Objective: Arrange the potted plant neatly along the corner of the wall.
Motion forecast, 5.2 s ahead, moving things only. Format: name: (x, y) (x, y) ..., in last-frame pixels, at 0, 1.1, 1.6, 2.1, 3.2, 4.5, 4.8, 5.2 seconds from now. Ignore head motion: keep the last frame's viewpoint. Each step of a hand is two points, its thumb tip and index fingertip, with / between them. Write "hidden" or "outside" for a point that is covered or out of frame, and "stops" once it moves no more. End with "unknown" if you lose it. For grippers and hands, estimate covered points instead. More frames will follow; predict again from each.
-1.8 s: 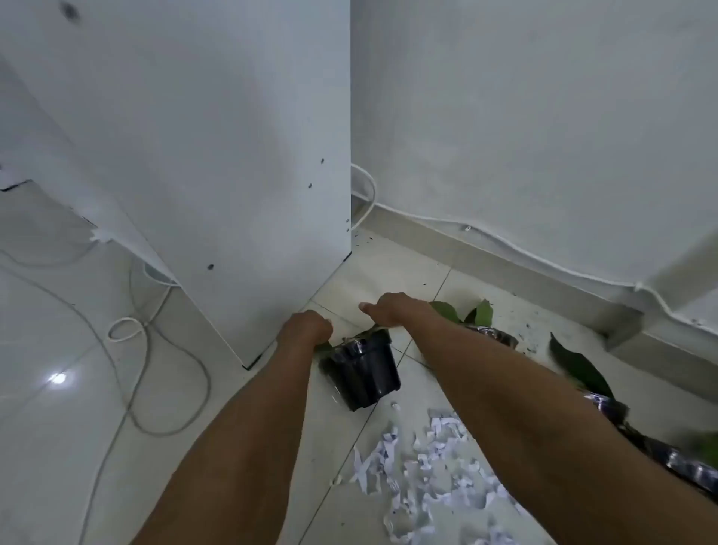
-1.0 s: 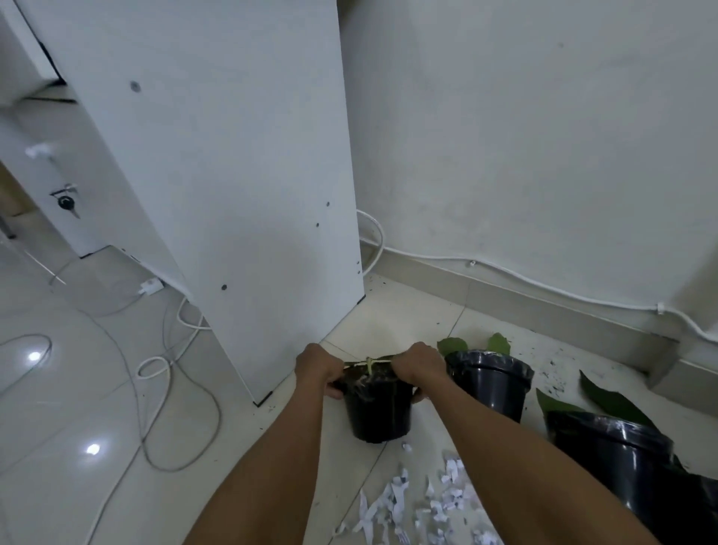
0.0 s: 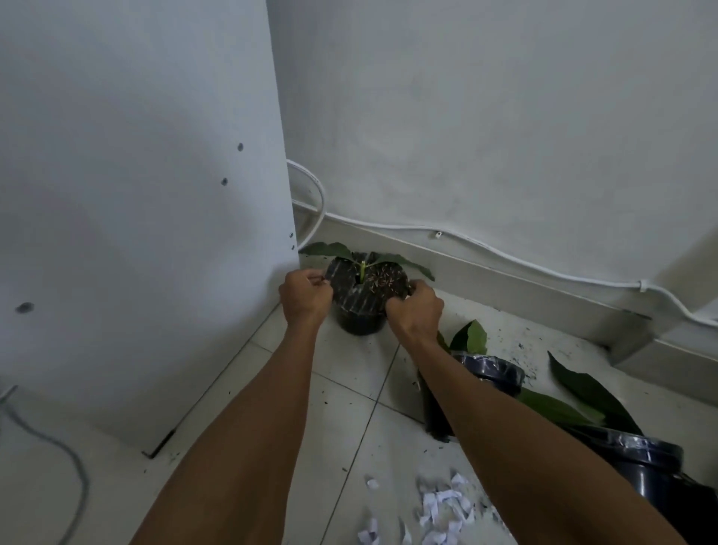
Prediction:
black pot with small drooping seedling: (363, 292) (372, 267) stops
black pot with long upright leaves: (477, 384) (477, 384) (477, 405) (486, 413) (470, 319) (465, 302) stops
black pot with broad dark leaf: (628, 461) (628, 461) (628, 461) (628, 461) (628, 461) (628, 461) (642, 507) (629, 483)
left hand: (328, 286)/(323, 275) (348, 271)/(334, 254) (439, 349)/(417, 353) (477, 340)/(446, 357) (439, 325)/(430, 304) (514, 386)/(486, 385) (562, 444)/(559, 468) (559, 420)/(555, 425)
right hand: (397, 302)/(401, 294) (397, 277)/(401, 276) (509, 347)/(521, 361) (533, 381)/(538, 391) (509, 335)/(514, 323) (640, 384)/(638, 391) (673, 439)/(683, 453) (663, 425)/(671, 439)

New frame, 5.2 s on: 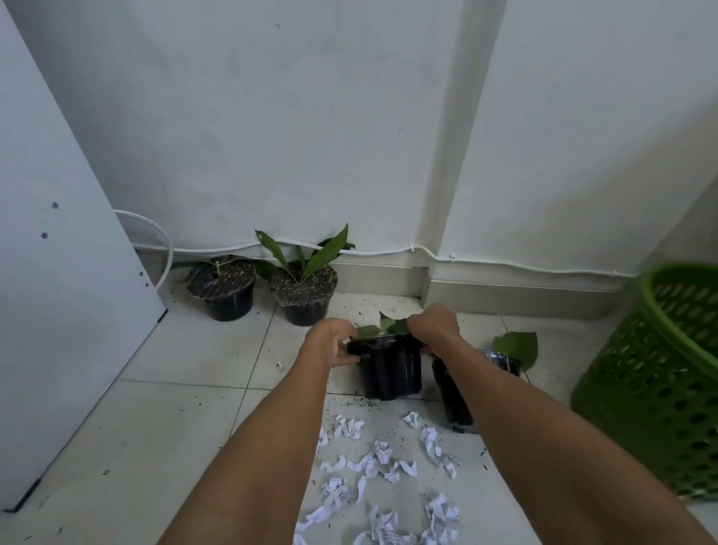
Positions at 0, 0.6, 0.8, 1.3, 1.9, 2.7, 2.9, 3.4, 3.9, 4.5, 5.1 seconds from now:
black pot with broad dark leaf: (388, 362) (374, 293) (374, 293) (368, 294) (370, 299) (370, 299) (370, 299) (370, 299) (370, 299) (371, 297) (385, 297)
black pot with cut stem and folded leaf: (469, 391) (469, 391) (469, 391) (469, 391) (486, 388) (476, 337) (481, 326) stops
left hand: (358, 344)/(356, 348) (352, 301)/(343, 294) (351, 302)/(339, 294) (348, 302)/(340, 298) (461, 354)/(459, 374) (462, 342)/(460, 330) (466, 339)/(459, 324) (464, 333)/(454, 323) (365, 303)/(351, 325) (362, 311)/(352, 310) (378, 320)/(380, 315)
right hand: (415, 325)/(418, 331) (402, 306)/(407, 292) (401, 308)/(406, 293) (397, 306)/(405, 291) (500, 348)/(504, 364) (493, 348)/(508, 341) (503, 341)/(518, 326) (498, 333)/(510, 322) (422, 300)/(422, 291) (410, 290)/(419, 283) (421, 291)/(430, 279)

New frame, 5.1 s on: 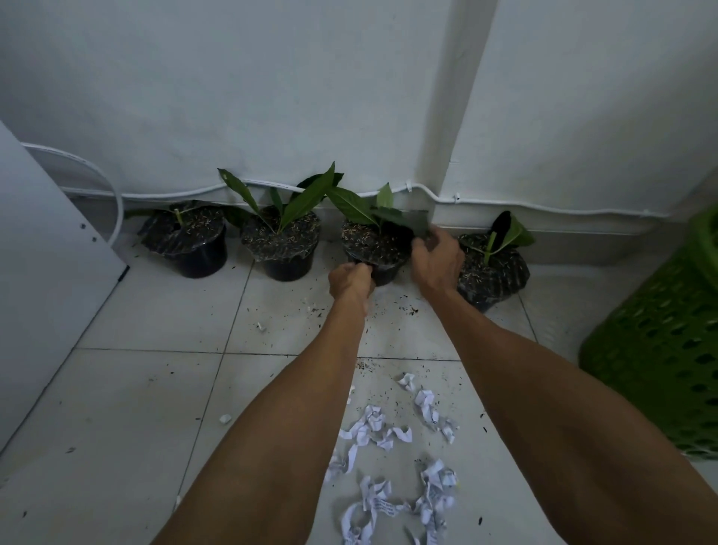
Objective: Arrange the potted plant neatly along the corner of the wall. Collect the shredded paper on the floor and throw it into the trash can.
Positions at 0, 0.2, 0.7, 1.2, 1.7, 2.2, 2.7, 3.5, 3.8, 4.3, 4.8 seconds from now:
bunch of shredded white paper: (370, 427) (370, 427) (370, 427) (316, 425) (322, 427) (310, 428) (328, 406) (645, 192) outside (603, 360) (603, 360)
left hand: (370, 275)/(372, 269) (352, 281)/(355, 278) (320, 382)/(321, 350) (260, 485)/(273, 372) (270, 459)/(288, 373) (284, 502)/(286, 409) (317, 422)/(316, 412) outside outside outside (516, 275)/(521, 259)
right hand: (419, 240)/(430, 225) (416, 257)/(427, 239) (396, 352)/(421, 342) (330, 433)/(356, 360) (342, 478)/(334, 368) (315, 484)/(308, 407) (352, 408)/(349, 390) outside outside outside (601, 291)/(585, 275)

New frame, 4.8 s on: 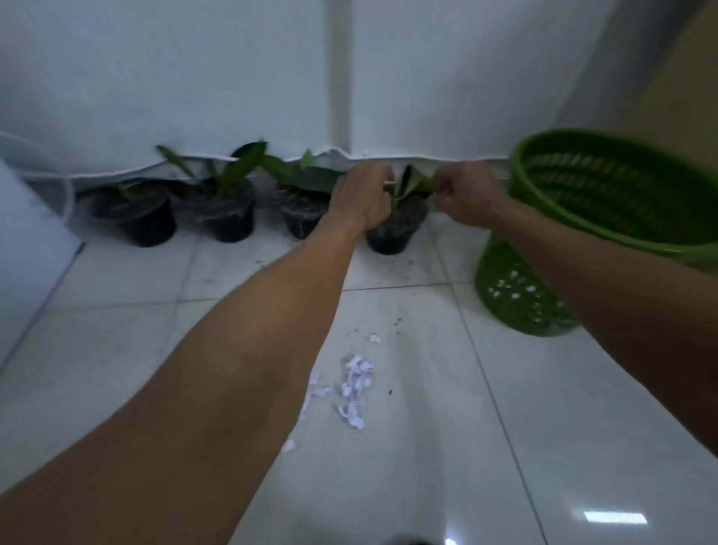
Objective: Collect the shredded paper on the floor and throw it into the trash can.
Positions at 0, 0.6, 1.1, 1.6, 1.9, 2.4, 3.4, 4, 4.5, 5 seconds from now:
bunch of shredded white paper: (348, 391) (348, 391) (260, 379) (263, 378) (264, 373) (260, 365) (511, 149) (524, 292) stops
left hand: (382, 194)/(389, 184) (187, 398)/(142, 403) (206, 374)/(198, 354) (204, 422)/(194, 398) (261, 417)/(215, 349) (238, 363)/(234, 363) (533, 126)/(521, 135) (573, 169)/(579, 150) (322, 250)/(323, 231) (195, 375)/(168, 357)
right hand: (442, 199)/(434, 190) (358, 400)/(333, 318) (256, 374)/(266, 328) (303, 421)/(312, 382) (268, 391)/(258, 330) (260, 374)/(247, 347) (544, 142)/(546, 147) (631, 175)/(641, 148) (386, 246)/(380, 230) (291, 410)/(309, 356)

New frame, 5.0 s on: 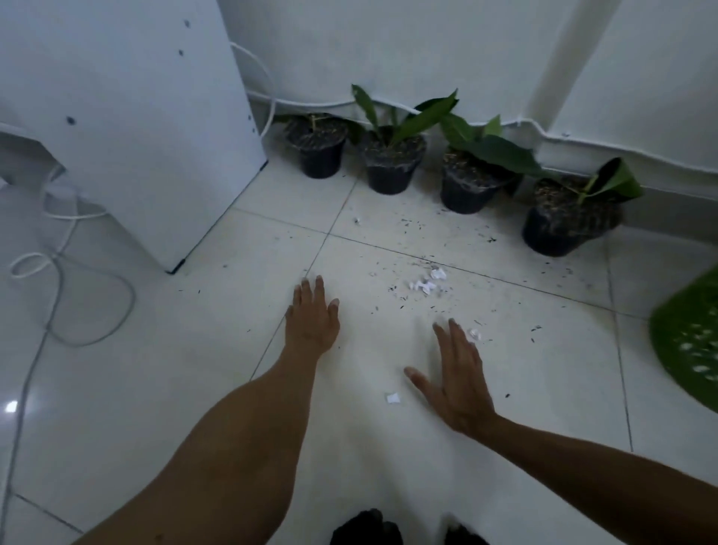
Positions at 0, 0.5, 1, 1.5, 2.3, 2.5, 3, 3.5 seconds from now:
small white paper scraps: (427, 282) (427, 282) (427, 273) (417, 272) hidden hidden hidden hidden
left hand: (334, 302)/(316, 278) (347, 295)/(326, 267) (368, 237)/(347, 209) (390, 239)/(366, 215) (322, 266)/(310, 245) (323, 268)/(311, 248) (387, 271)/(382, 251) (403, 259)/(400, 238)
right hand: (411, 368)/(439, 326) (420, 317)/(467, 293) (408, 270)/(451, 241) (399, 274)/(429, 241) (370, 266)/(369, 264) (397, 269)/(399, 268) (424, 279)/(428, 281) (479, 271)/(480, 285)

